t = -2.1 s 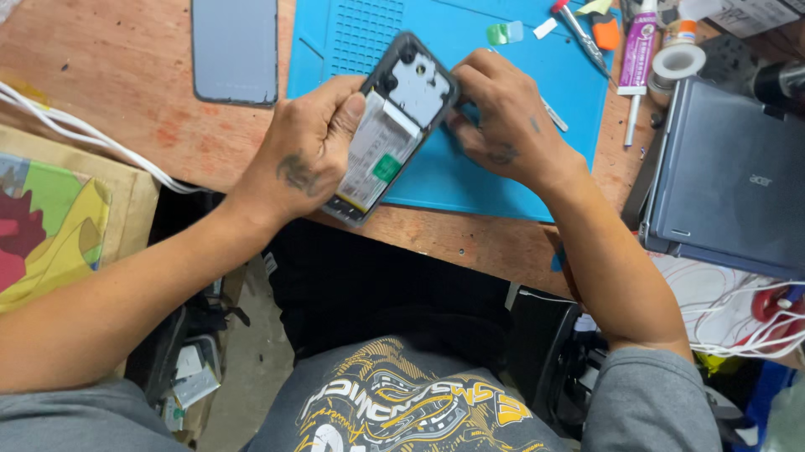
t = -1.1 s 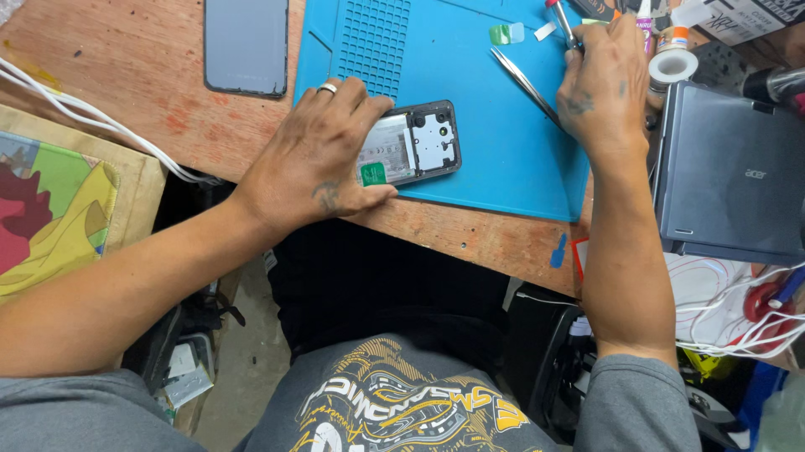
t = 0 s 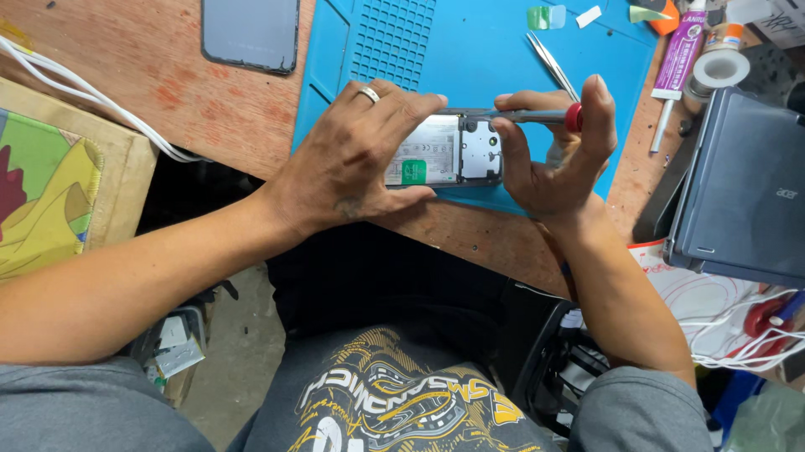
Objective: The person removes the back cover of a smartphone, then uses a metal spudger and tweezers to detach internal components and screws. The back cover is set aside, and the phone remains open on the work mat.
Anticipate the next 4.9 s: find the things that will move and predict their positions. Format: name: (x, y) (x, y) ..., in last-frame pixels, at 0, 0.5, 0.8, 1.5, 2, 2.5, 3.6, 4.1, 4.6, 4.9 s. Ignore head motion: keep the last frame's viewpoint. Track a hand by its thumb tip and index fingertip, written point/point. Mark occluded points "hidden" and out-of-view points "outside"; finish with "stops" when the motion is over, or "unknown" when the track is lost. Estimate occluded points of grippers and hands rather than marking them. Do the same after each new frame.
silver precision screwdriver with red cap: (525, 116) (525, 115) (518, 116) (513, 120) (515, 113) (507, 110) (499, 107) (504, 108) (510, 105) (505, 111)
right hand: (498, 123)/(592, 81) (498, 117)/(591, 75) (492, 116)/(575, 74) (487, 121)/(560, 82) (486, 112)/(565, 74) (471, 115)/(537, 73) (480, 106)/(521, 72) (472, 130)/(525, 79) (497, 109)/(531, 70) (474, 121)/(517, 77)

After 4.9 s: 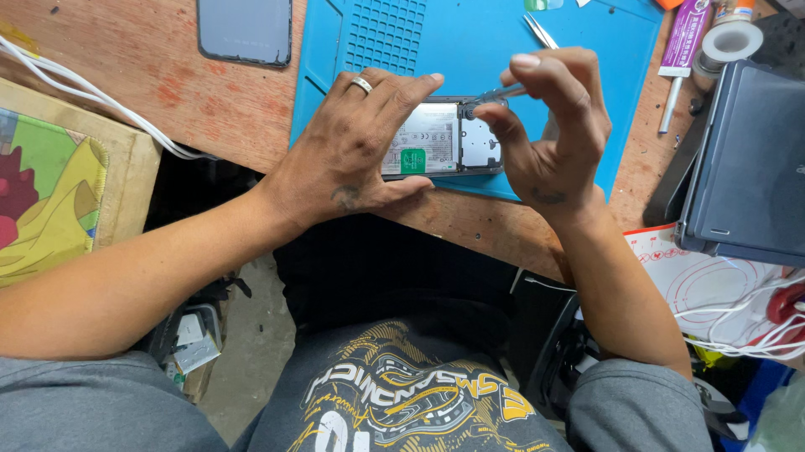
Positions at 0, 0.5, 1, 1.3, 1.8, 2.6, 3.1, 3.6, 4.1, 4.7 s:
silver precision screwdriver with red cap: (502, 93) (514, 90) (516, 94) (521, 87) (516, 93) (510, 89) (509, 93) (511, 93) (515, 97) (520, 86)
right hand: (473, 106)/(515, 58) (496, 73)/(534, 17) (486, 101)/(548, 55) (498, 90)/(552, 38) (489, 97)/(546, 43) (501, 90)/(543, 48) (493, 95)/(534, 60) (489, 105)/(535, 65) (503, 100)/(548, 62) (510, 93)/(570, 36)

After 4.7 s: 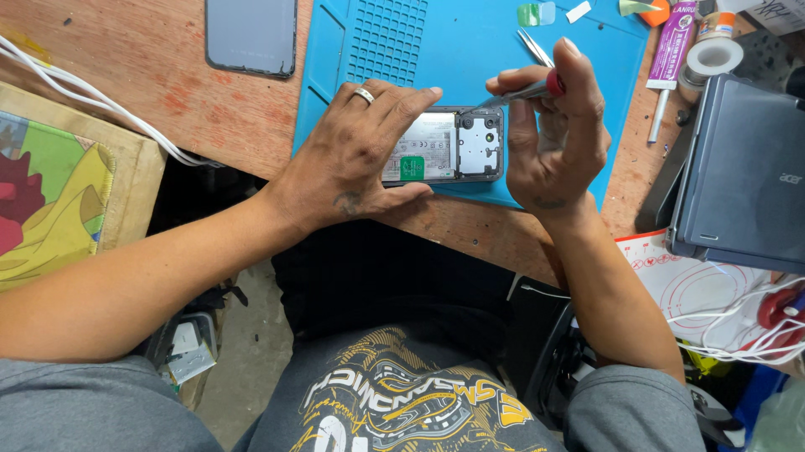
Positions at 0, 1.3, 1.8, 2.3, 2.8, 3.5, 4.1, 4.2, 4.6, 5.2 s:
silver precision screwdriver with red cap: (513, 95) (496, 115) (525, 97) (558, 81) (535, 93) (524, 86) (527, 92) stops
left hand: (426, 200)/(435, 92) (420, 133)/(408, 124) unknown
right hand: (504, 102)/(560, 48) (495, 117)/(566, 68) (512, 102)/(588, 56) (543, 83)/(623, 40) (523, 94)/(577, 50) (487, 96)/(537, 55) (504, 95)/(527, 63) (506, 94)/(530, 54) (510, 91)/(546, 54) (505, 98)/(554, 51)

